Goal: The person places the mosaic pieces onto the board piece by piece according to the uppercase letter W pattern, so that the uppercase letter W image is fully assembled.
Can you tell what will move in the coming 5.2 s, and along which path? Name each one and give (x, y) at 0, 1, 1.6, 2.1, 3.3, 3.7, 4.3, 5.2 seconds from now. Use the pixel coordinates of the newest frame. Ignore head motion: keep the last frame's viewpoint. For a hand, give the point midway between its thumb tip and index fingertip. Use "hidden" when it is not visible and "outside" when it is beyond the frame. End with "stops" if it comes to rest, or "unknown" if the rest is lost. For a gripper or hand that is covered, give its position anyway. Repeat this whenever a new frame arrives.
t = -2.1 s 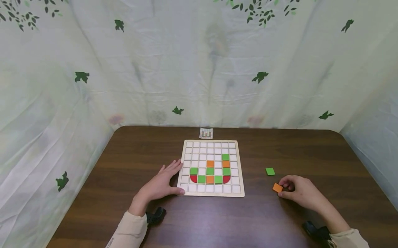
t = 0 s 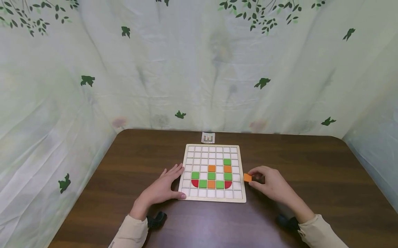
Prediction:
orange square mosaic tile: (248, 178) (224, 173) (213, 168) (206, 167) (197, 167) stops
right hand: (243, 179) (219, 174) (209, 169) (201, 168) (192, 167) (191, 167) (194, 163) (229, 157)

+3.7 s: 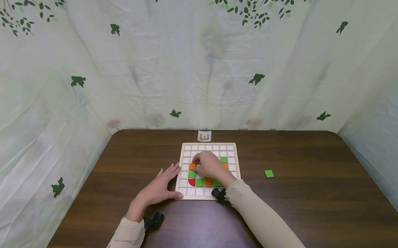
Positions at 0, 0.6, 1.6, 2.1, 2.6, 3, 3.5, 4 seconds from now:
right hand: (187, 166) (190, 162) (225, 155) (246, 159) (260, 164) (263, 169) (264, 173) (264, 174)

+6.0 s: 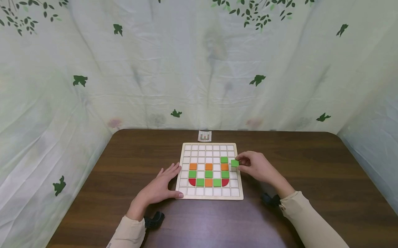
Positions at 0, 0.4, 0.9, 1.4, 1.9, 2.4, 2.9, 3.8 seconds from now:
green square mosaic tile: (235, 163) (227, 162) (217, 160) (208, 159) (201, 159) (196, 158) stops
right hand: (231, 165) (223, 163) (213, 162) (203, 161) (195, 159) (192, 159) (189, 159) unknown

